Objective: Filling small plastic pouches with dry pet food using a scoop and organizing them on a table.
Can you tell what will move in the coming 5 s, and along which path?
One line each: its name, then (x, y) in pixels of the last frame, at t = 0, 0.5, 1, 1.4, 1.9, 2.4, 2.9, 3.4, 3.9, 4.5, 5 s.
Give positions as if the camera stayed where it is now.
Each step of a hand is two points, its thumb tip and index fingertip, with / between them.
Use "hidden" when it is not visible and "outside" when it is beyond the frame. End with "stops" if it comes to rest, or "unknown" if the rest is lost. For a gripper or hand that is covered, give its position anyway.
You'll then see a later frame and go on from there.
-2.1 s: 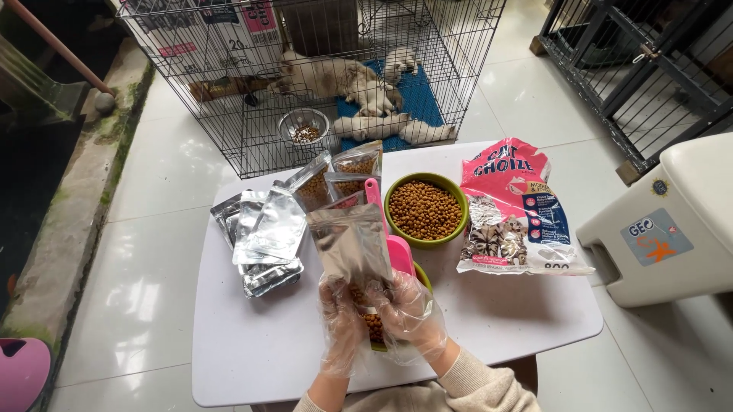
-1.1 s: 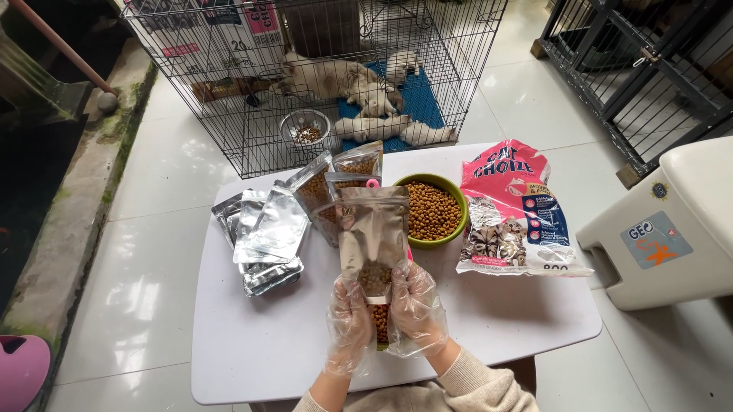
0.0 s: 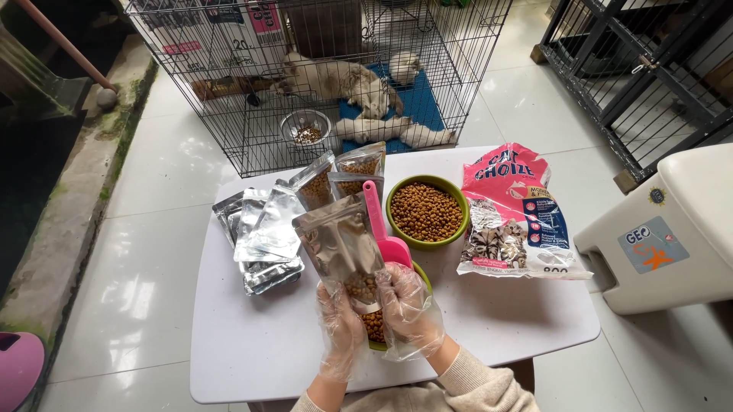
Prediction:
clear and silver kibble pouch: (345, 252) (346, 252) (349, 252) (351, 252) (356, 249) (361, 249) (350, 266) (352, 275) (314, 334) (277, 337) (320, 311)
left hand: (341, 289)/(342, 284) (356, 295)/(348, 282) (358, 296)/(342, 289) (365, 298)/(358, 292) (352, 285)/(359, 302) (350, 289)/(350, 277) (328, 285)/(326, 271) (308, 319)/(309, 294) outside/(298, 290) (315, 367)/(294, 296) (336, 340)/(334, 288)
right hand: (383, 275)/(381, 287) (376, 278)/(379, 290) (386, 270)/(384, 288) (377, 280)/(371, 287) (390, 269)/(383, 280) (384, 266)/(378, 270) (369, 280)/(368, 278) (368, 285)/(358, 285) (335, 312)/(324, 310) (374, 258)/(374, 252) (361, 222)/(363, 204)

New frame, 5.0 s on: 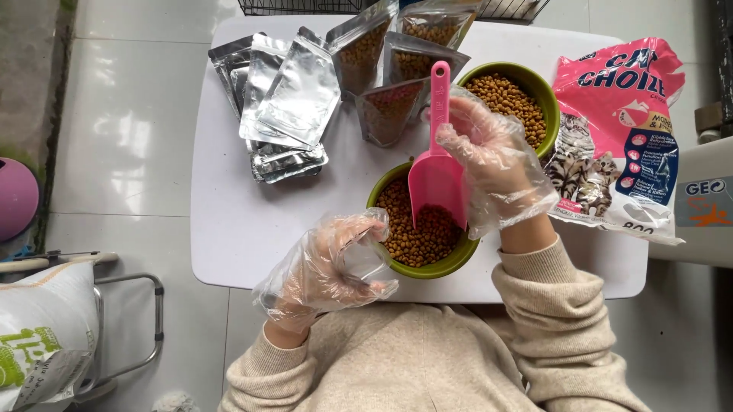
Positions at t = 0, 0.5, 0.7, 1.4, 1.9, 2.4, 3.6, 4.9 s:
clear and silver kibble pouch: (362, 257) (371, 247) (389, 243) (387, 243) (391, 244) (395, 245) (400, 262) (404, 277)
pink plastic scoop: (439, 162) (484, 168) (488, 181) (474, 217) (486, 224) (528, 216) (553, 208) (590, 278)
left hand: (382, 301)/(383, 228) (385, 278)/(396, 219) (411, 284)/(406, 225) (419, 276)/(407, 229) (428, 272)/(413, 230) (429, 275)/(413, 236) (437, 299)/(428, 251) (451, 295)/(428, 284)
right hand: (432, 135)/(437, 103) (487, 115)/(498, 114) (500, 142)/(518, 137) (526, 218)/(514, 185) (554, 204)/(552, 216) (617, 207)/(590, 218) (678, 211)/(663, 170) (722, 230)/(708, 237)

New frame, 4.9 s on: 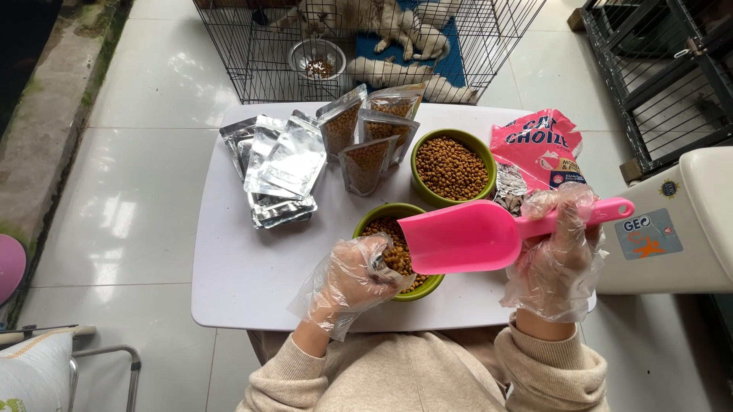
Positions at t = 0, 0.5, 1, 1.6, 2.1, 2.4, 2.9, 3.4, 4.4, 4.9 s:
clear and silver kibble pouch: (379, 263) (378, 266) (359, 273) (329, 292) (373, 275) (393, 260) (416, 214) (410, 215) (415, 220) (403, 216)
pink plastic scoop: (495, 232) (484, 234) (472, 245) (453, 244) (470, 212) stops
left hand: (414, 272)/(397, 268) (404, 291)/(396, 257) (386, 293)/(372, 254) (323, 319)/(329, 228) (348, 254)/(395, 189) (350, 229)/(412, 186) (392, 216)/(399, 189) (383, 227)/(397, 219) (394, 223)/(399, 207) (393, 221)/(398, 202)
right hand: (565, 198)/(566, 208) (537, 197)/(550, 201) (516, 195)/(527, 203) (481, 198)/(483, 201) (525, 217)/(526, 235) (422, 252)/(410, 255) (435, 218)/(423, 230) (439, 220)/(420, 209) (392, 243)/(405, 227) (408, 236)/(406, 220)

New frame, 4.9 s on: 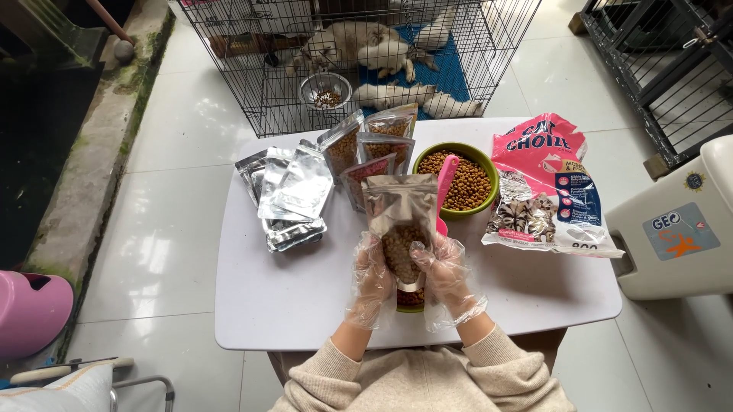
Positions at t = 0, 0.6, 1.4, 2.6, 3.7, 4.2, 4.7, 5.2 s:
clear and silver kibble pouch: (403, 231) (400, 231) (405, 236) (420, 233) (388, 219) (389, 221) (393, 226) (406, 237)
left hand: (393, 237)/(398, 218) (424, 247)/(396, 215) (393, 235)/(397, 240) (435, 267)/(419, 232) (406, 246)/(369, 222) (407, 249)/(376, 225) (391, 243)/(383, 227) (377, 245)/(382, 231)
right hand: (409, 250)/(407, 235) (416, 238)/(416, 237) (387, 261)/(398, 242) (419, 228)/(423, 219) (384, 271)/(395, 244) (385, 261)/(399, 246) (397, 243)/(404, 250) (407, 223)/(401, 231)

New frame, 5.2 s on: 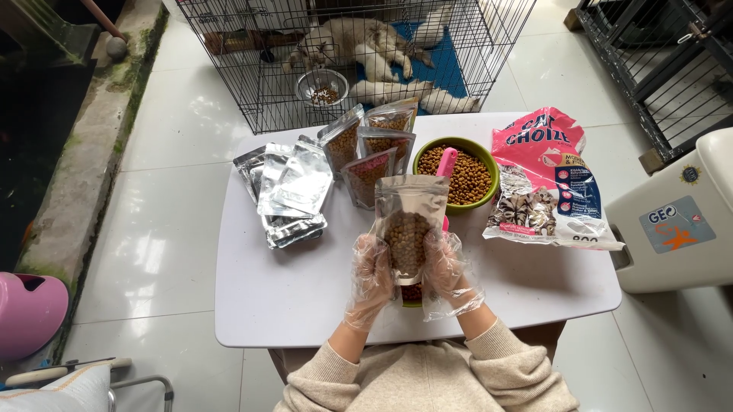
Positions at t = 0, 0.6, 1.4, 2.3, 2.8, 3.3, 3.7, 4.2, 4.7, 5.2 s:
clear and silver kibble pouch: (409, 229) (412, 235) (430, 222) (425, 224) (422, 226) (401, 219) (407, 220) (412, 225) stops
left hand: (380, 237)/(385, 223) (390, 243)/(400, 227) (394, 245)/(395, 232) (389, 247)/(398, 236) (411, 248)/(412, 237) (388, 241)/(388, 222) (390, 235)/(393, 221) (390, 244)/(391, 228) (400, 240)/(386, 223) (412, 231)/(396, 217)
right hand: (411, 215)/(404, 223) (413, 238)/(423, 229) (455, 223)/(462, 192) (456, 223)/(423, 213) (423, 224)/(417, 228) (405, 243)/(406, 234) (388, 262)/(400, 244) (420, 233)/(392, 233) (392, 260)/(402, 229) (392, 260)/(401, 230)

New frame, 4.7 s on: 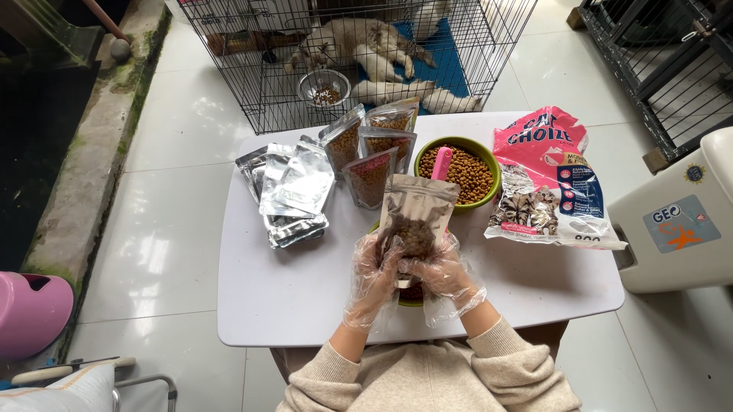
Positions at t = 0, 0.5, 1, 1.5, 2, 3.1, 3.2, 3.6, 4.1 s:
left hand: (401, 241)/(388, 223) (413, 231)/(397, 217) (404, 239)/(390, 222) (401, 240)/(388, 224) (404, 240)/(385, 226) (413, 250)/(395, 233) (415, 246)/(398, 228) (412, 242)/(396, 228) (413, 250)/(394, 231)
right hand: (393, 260)/(403, 229) (393, 261)/(402, 230) (403, 239)/(403, 236) (401, 236)/(403, 231) (402, 233)/(404, 231) (409, 232)/(410, 230) stops

